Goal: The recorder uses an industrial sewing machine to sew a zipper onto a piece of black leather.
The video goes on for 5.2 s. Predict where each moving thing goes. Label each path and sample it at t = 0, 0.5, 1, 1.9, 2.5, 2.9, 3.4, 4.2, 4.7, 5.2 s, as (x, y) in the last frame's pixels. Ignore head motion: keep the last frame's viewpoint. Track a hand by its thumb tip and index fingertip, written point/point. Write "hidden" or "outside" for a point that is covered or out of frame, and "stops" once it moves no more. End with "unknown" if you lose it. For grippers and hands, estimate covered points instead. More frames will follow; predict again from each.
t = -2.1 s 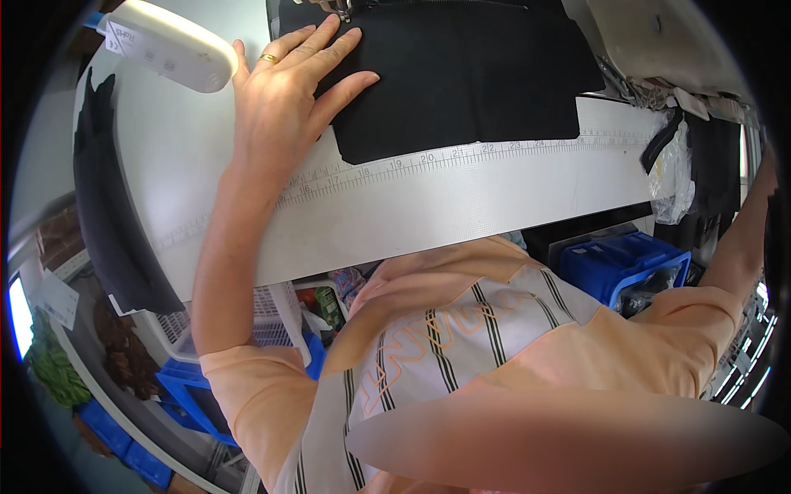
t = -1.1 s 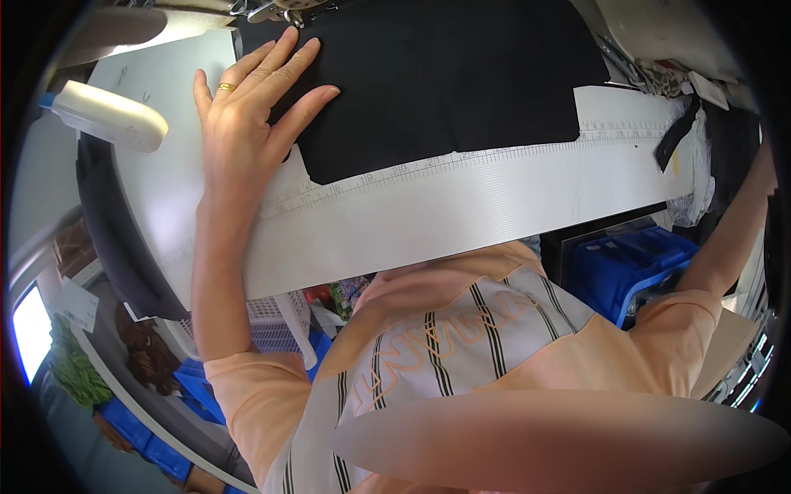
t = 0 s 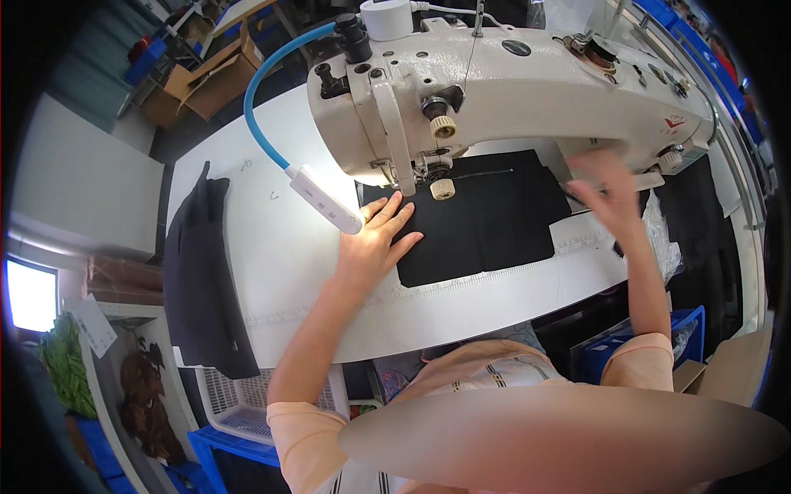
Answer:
black leather panel with sewn zipper: (476, 216) (451, 298) (499, 364) (480, 353) (450, 324) (435, 296) (435, 300) (418, 248) stops
metal thread snips: hidden (578, 200) (578, 200) (455, 244) (584, 196) stops
left hand: (415, 236)/(407, 206) (427, 248)/(439, 219) (497, 350)/(516, 315) (481, 350)/(494, 330) (383, 284)/(376, 273) (349, 287)/(346, 266) (397, 281)/(394, 268) (348, 240)/(350, 229) (336, 227)/(339, 213) (336, 225)/(338, 218)
right hand: (589, 178)/(590, 153) (493, 299)/(492, 307) (558, 376)/(558, 368) (452, 259)/(446, 236) (520, 293)/(512, 273) (495, 232)/(480, 220) (493, 229)/(478, 219) (480, 166)/(472, 165) (477, 161)/(468, 166) (484, 162)/(469, 165)

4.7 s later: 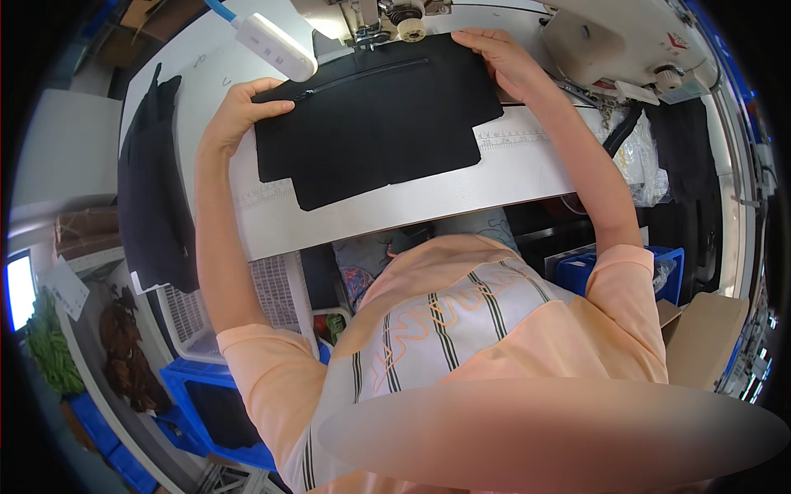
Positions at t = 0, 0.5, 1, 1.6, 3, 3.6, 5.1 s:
black leather panel with sewn zipper: (377, 120) (376, 127) (381, 151) (260, 413) hidden hidden hidden
folded black lining piece: hidden hidden hidden hidden hidden (536, 110) (423, 168)
left hand: (291, 103)/(294, 91) (290, 101)/(294, 96) (341, 124)/(332, 117) (273, 419)/(274, 416) (292, 114)/(269, 105) (370, 145)/(384, 97) (366, 200)/(368, 185)
right hand: (452, 34)/(441, 42) (459, 36)/(442, 41) (460, 32)/(438, 38) (470, 15)/(446, 22) (660, 133)/(661, 128) (577, 137)/(575, 126) (482, 157)/(485, 148)

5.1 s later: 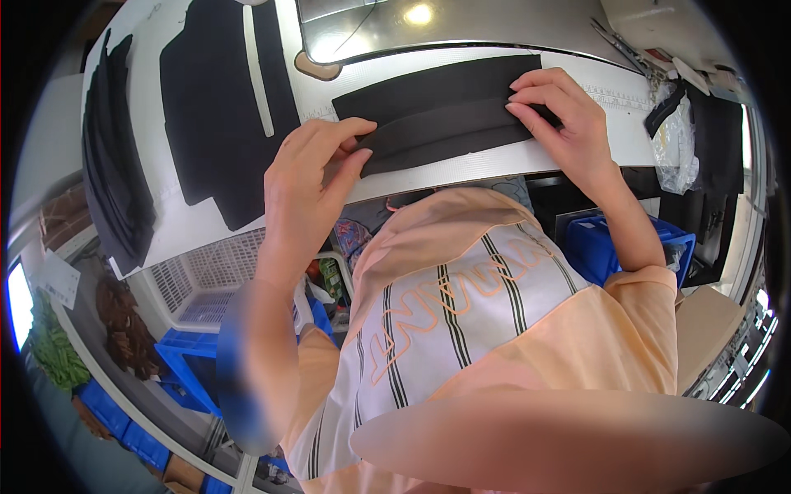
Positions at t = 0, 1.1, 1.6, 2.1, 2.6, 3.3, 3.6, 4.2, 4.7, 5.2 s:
folded black lining piece: (439, 115) (444, 155) (426, 137) (452, 114) (448, 105) (442, 101) (442, 99) (440, 82) (448, 82) (447, 59)
black zipper: (664, 109) (664, 109) (669, 121) (408, 114) (409, 112) (396, 102) (397, 101) (392, 97) (408, 97) (412, 100)
left hand: (363, 154)/(365, 135) (390, 147)/(356, 111) (386, 124)/(378, 73) (377, 80)/(377, 44) (380, 76)/(389, 48) (370, 58)/(382, 40) (372, 58)/(381, 41) (363, 42)/(376, 29) (363, 38)/(377, 26) (392, 80)/(380, 30)
right hand: (513, 106)/(519, 96) (541, 211)/(542, 202) (692, 111)/(690, 90) (425, 90)/(407, 73) (427, 62)/(410, 29) (429, 58)/(409, 27) (431, 61)/(408, 30) (404, 208)/(379, 170) (437, 189)/(413, 172) (433, 140)/(412, 100)

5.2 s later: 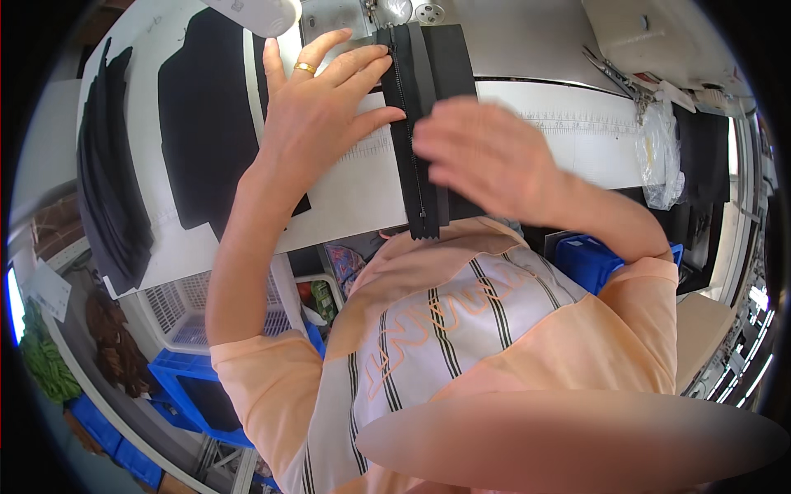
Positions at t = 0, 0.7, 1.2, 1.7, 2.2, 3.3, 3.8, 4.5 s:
black leather panel with slot: (216, 123) (216, 123) (216, 123) (216, 123) (216, 123) (227, 125) (244, 136) (336, 173)
folded black lining piece: (445, 93) (459, 134) (457, 136) (460, 138) (462, 142) (461, 136) (461, 141) (532, 137)
black zipper: (410, 133) (416, 135) (415, 134) (415, 133) (419, 137) (423, 129) (425, 129) (505, 119)
left hand: (391, 113)/(381, 62) (395, 108)/(381, 63) (397, 111)/(382, 66) (397, 112)/(386, 58) (384, 91)/(382, 52) (278, 216)/(265, 179) (289, 230)/(299, 207) (350, 271)/(363, 248)
right hand: (431, 174)/(413, 136) (413, 71)/(407, 41) (414, 83)/(404, 53) (419, 98)/(412, 64) (420, 97)/(414, 68) (429, 102)/(414, 66) (433, 99)/(415, 63) (517, 97)/(517, 63)

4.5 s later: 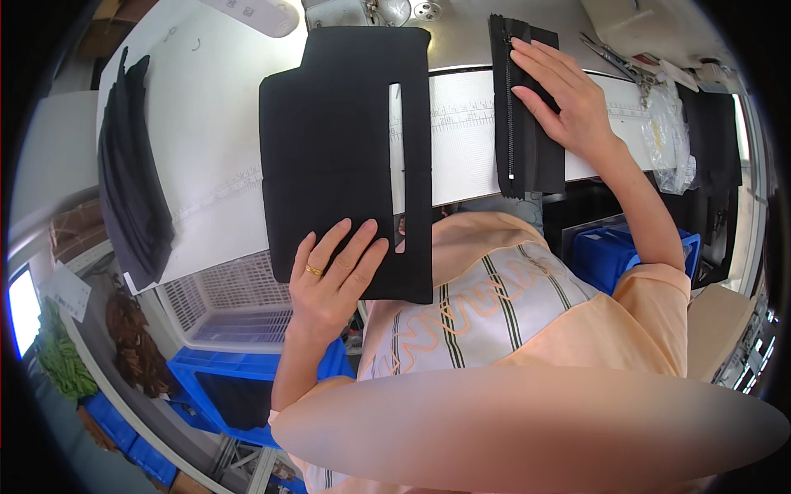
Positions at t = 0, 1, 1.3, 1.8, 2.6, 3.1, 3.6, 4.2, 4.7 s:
black leather panel with slot: (349, 167) (360, 143) (372, 148) stops
folded black lining piece: (536, 123) (481, 145) (480, 162) (482, 164) (483, 169) (482, 167) (479, 167) (474, 144) (471, 141)
black zipper: (508, 109) (445, 140) (419, 126) (424, 130) (425, 133) (421, 128) stops
left hand: (364, 260)/(376, 237) (389, 245)/(389, 196) (394, 246)/(412, 208) (399, 236)/(418, 209) (401, 239)/(419, 208) (409, 271)/(415, 215) (391, 92)/(397, 63) (402, 94)/(395, 65) (402, 98)/(395, 69)
right hand: (518, 86)/(514, 53) (455, 103)/(447, 68) (440, 103)/(426, 73) (450, 102)/(430, 68) (450, 106)/(433, 72) (445, 109)/(434, 81) (443, 110)/(426, 78) (440, 84)/(428, 60) (439, 90)/(429, 63)

